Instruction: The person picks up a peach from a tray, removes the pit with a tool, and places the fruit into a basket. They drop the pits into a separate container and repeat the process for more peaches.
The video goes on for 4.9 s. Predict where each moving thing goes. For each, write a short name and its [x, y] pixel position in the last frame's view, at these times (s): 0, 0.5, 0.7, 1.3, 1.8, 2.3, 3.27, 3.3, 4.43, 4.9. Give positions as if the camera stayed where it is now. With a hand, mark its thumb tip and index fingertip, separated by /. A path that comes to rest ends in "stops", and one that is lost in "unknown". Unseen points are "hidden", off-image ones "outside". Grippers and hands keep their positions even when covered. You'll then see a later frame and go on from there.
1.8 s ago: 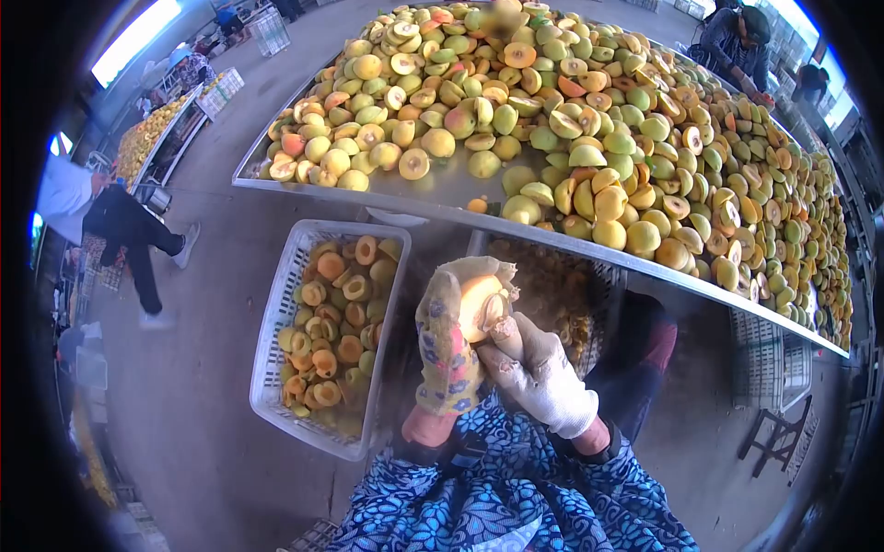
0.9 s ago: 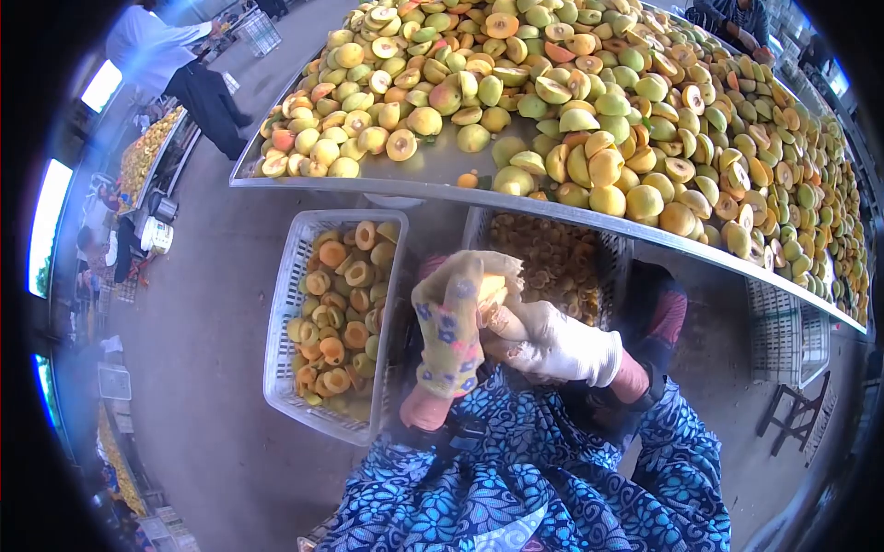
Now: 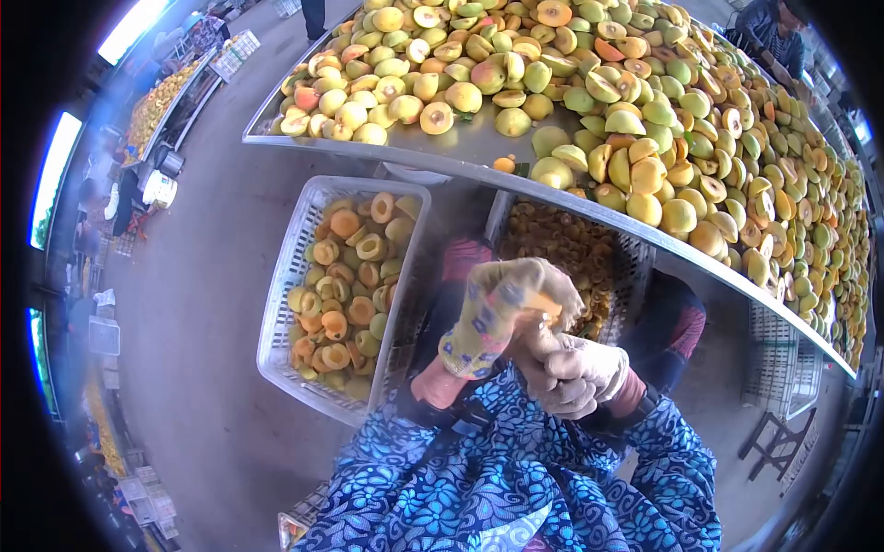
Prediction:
pitting tool with wooden handle: [537, 335] [566, 316] [564, 342] [559, 325] [596, 262] [570, 281] [633, 330] [632, 330] [590, 321] [577, 306]
peach half: [437, 117] [437, 117] [437, 117] [482, 168] [557, 266] [534, 296] hidden hidden [500, 318] [539, 318]
left hand: [536, 268]/[566, 301] [353, 213]/[370, 223] [409, 245]/[407, 244] [466, 137]/[460, 104] [574, 283]/[581, 253] [550, 294]/[545, 278] [600, 352]/[596, 339] [601, 356]/[597, 342] [511, 317]/[512, 312] [542, 331]/[532, 299]
right hand: [548, 364]/[543, 384] [551, 334]/[556, 326] [545, 356]/[557, 340] [541, 345]/[541, 326] [564, 283]/[561, 268] [543, 306]/[540, 288] [590, 366]/[600, 355] [592, 368]/[601, 357] [558, 339]/[554, 328] [565, 317]/[529, 321]

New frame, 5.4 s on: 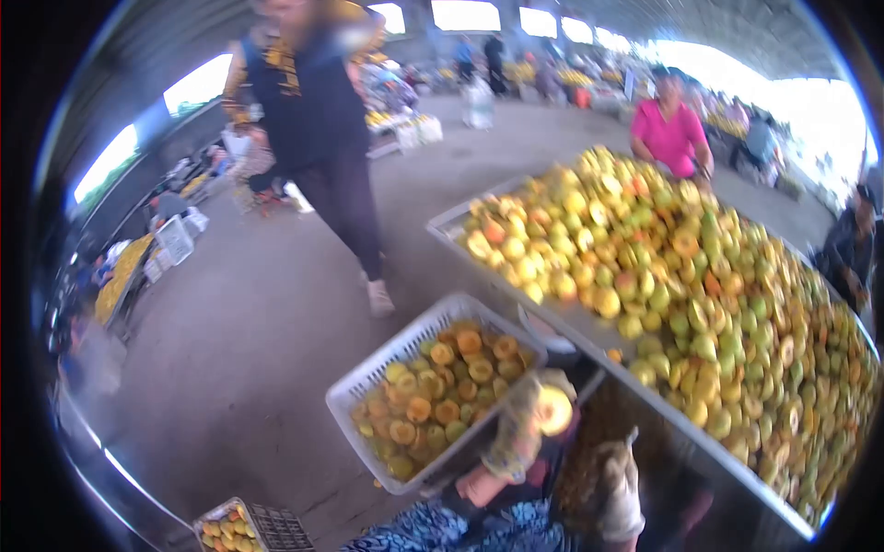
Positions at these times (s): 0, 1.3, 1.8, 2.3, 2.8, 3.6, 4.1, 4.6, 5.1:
pitting tool with wooden handle: [626, 447] [508, 433] [522, 436] [535, 438] [559, 448] [625, 436] [616, 476] [605, 465] [603, 474]
peach half: [551, 408] [496, 405] [513, 410] [529, 415] [573, 416] [459, 366] hidden hidden hidden
small scooped peach core: hidden hidden hidden hidden hidden [630, 424] [624, 465] [612, 455] [603, 460]
left hand: [539, 389]/[563, 389] [495, 386]/[507, 395] [537, 403]/[540, 386] [536, 398]/[549, 397] [581, 401]/[583, 415] [464, 339]/[474, 364] [525, 364]/[525, 351] [527, 358]/[528, 343] [605, 306]/[616, 289]
right hand: [603, 467]/[598, 457] [489, 445]/[494, 445] [506, 452]/[509, 459] [524, 450]/[518, 448] [540, 456]/[532, 463] [621, 444]/[610, 465] [599, 482]/[598, 492] [590, 471]/[589, 476] [594, 479]/[601, 473]

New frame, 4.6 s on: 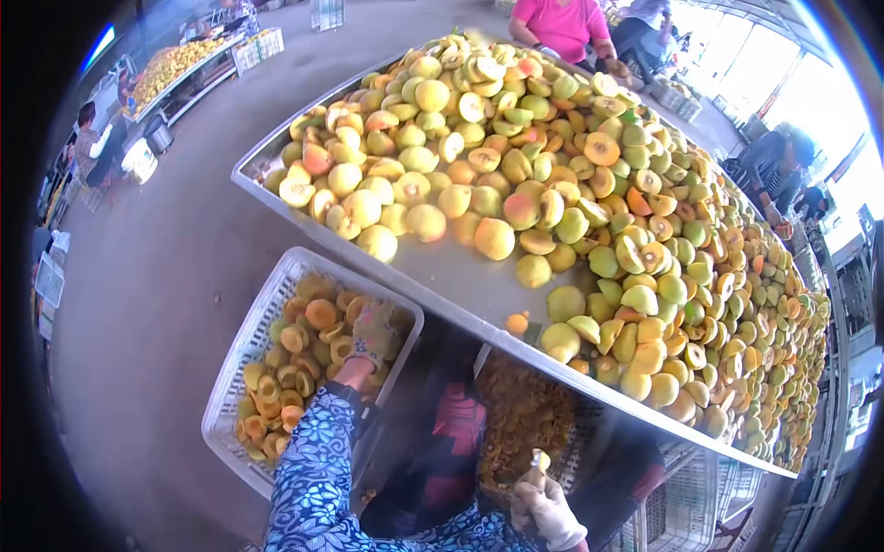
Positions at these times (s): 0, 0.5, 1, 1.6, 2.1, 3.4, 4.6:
pitting tool with wooden handle: [536, 475] [535, 476] [550, 476] [602, 469] [582, 504] [546, 476] [529, 473]
peach half: [495, 237] [495, 237] [520, 326] [569, 456] [548, 453] [541, 458] [536, 444]
small scooped peach core: [541, 460] [531, 460] [549, 460] [610, 462] [581, 490] hidden hidden
left hand: [397, 325]/[393, 304] [496, 253]/[510, 227] [528, 315]/[536, 296] [578, 465]/[585, 428] [541, 434]/[562, 415] [550, 443]/[555, 440] [548, 432]/[552, 431]
right hand: [520, 486]/[520, 490] [527, 489]/[531, 472] [541, 492]/[545, 482] [582, 492]/[613, 456] [577, 537]/[563, 516] [538, 493]/[533, 480] [519, 489]/[509, 478]

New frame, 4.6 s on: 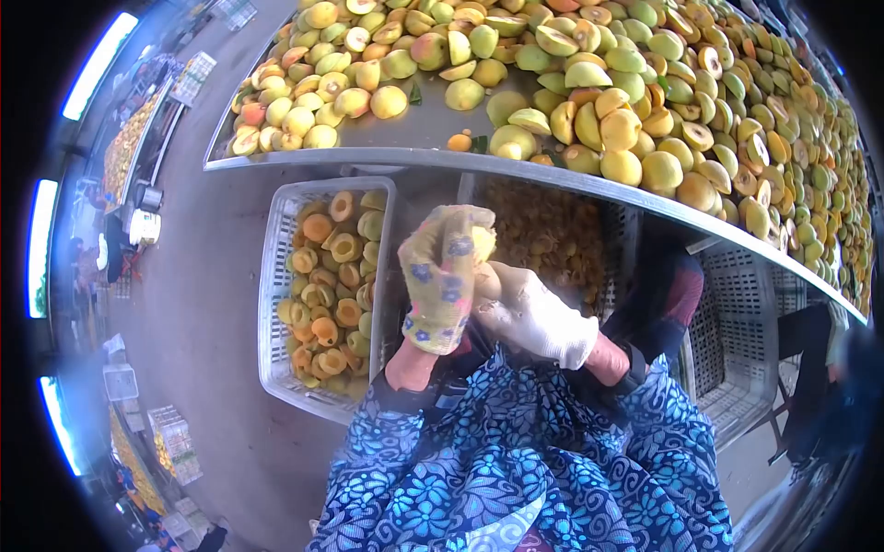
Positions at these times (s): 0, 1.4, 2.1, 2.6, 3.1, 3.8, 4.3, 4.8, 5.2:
pitting tool with wooden handle: [485, 283] [478, 332] [540, 304] [528, 294] [530, 291] [527, 292] [525, 293] [539, 266] [552, 277]
peach half: [479, 244] hidden [479, 272] [304, 288] hidden hidden hidden hidden hidden
peach half: [388, 101] [388, 101] [388, 101] [388, 101] [388, 101] [388, 101] [392, 85] [461, 244] [516, 270]
small scooped peach core: hidden hidden [533, 291] [520, 277] [518, 272] [517, 280] [515, 286] [538, 245] [563, 251]
left hand: [471, 220]/[487, 221] [499, 289]/[507, 291] [445, 219]/[489, 232] [289, 264]/[308, 263] [319, 209]/[299, 195] [320, 152]/[324, 148] [366, 69]/[393, 66] [474, 234]/[472, 220] [540, 265]/[531, 245]
right hand: [471, 303]/[467, 295] [479, 352]/[494, 369] [547, 359]/[543, 361] [519, 310]/[530, 307] [516, 303]/[525, 299] [533, 341]/[535, 328] [521, 308]/[534, 297] [535, 289]/[529, 307] [551, 304]/[532, 325]

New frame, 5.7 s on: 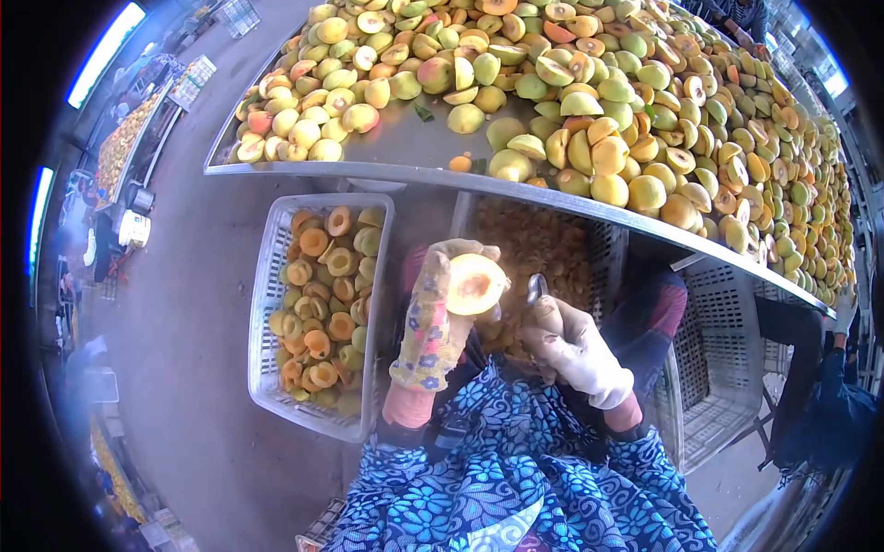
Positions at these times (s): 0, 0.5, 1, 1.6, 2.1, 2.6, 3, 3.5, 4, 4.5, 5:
pitting tool with wooden handle: [541, 304] [496, 331] [506, 328] [505, 345] [515, 359] [468, 333] [532, 274] [558, 296] [573, 299] [465, 346] [465, 354]
peach half: [472, 284] [481, 311] [498, 316] [496, 318] [487, 315] [477, 311] [337, 272] hidden hidden hidden hidden
peach half: [510, 167] [510, 167] [510, 167] [510, 167] [510, 167] [510, 167] [510, 167] [510, 167] [499, 165] [440, 318] [446, 330]
left hand: [430, 256]/[472, 247] [456, 275]/[492, 280] [511, 304]/[499, 276] [472, 280]/[511, 294] [528, 315]/[530, 321] [473, 281]/[489, 305] [312, 244]/[335, 246] [375, 155]/[371, 141] [514, 155]/[506, 144] [393, 296]/[433, 293] [418, 324]/[440, 314]
right hand: [531, 331]/[540, 338] [504, 356]/[511, 327] [515, 354]/[519, 329] [497, 370]/[495, 368] [519, 387]/[530, 387] [467, 362]/[477, 371] [518, 295]/[530, 306] [542, 311]/[554, 326] [562, 318]/[561, 324] [458, 370]/[479, 355] [453, 374]/[471, 364]

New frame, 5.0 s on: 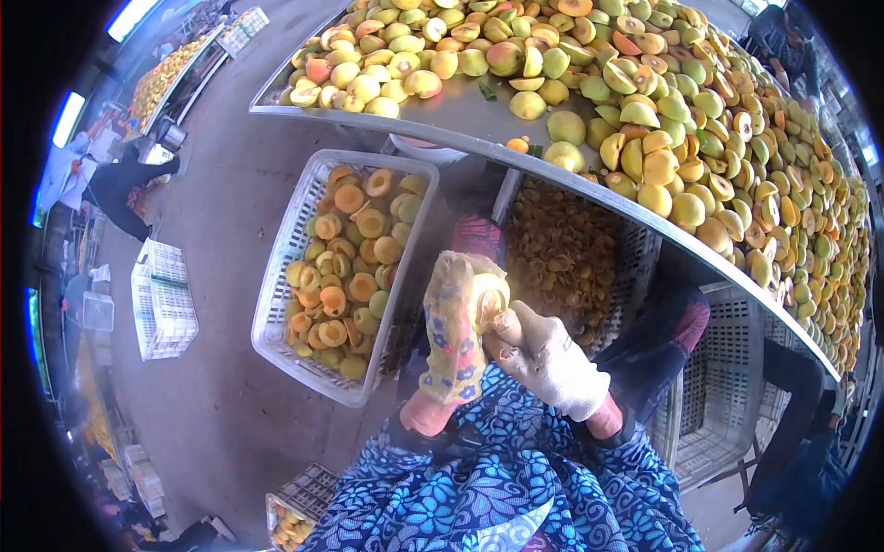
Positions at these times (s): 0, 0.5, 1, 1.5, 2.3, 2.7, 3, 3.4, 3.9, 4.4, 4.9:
pitting tool with wooden handle: [504, 324] [511, 331] [567, 292] [551, 334] [538, 344] [555, 345] [601, 268] [590, 285] [607, 299] [609, 297] [587, 298]
peach half: [488, 298] [504, 302] [512, 293] [537, 308] [529, 321] [556, 318] [364, 211] hidden hidden hidden hidden
peach half: [565, 127] [565, 127] [565, 127] [565, 127] [565, 127] [565, 127] [565, 127] [565, 127] [565, 127] [565, 127] [586, 139]
left hand: [473, 279]/[491, 276] [506, 281]/[500, 289] [535, 287]/[532, 266] [540, 279]/[563, 271] [551, 291]/[561, 299] [554, 306]/[557, 269] [360, 175]/[376, 179] [458, 279]/[452, 248] [561, 182]/[561, 125] [570, 107]/[557, 83] [601, 147]/[589, 123]
right hand: [489, 342]/[507, 336] [496, 350]/[495, 341] [550, 323]/[533, 306] [539, 348]/[543, 329] [525, 365]/[513, 347] [575, 365]/[567, 389] [596, 279]/[591, 304] [573, 301]/[578, 315] [592, 307]/[594, 322] [593, 306]/[596, 313] [575, 313]/[569, 309]

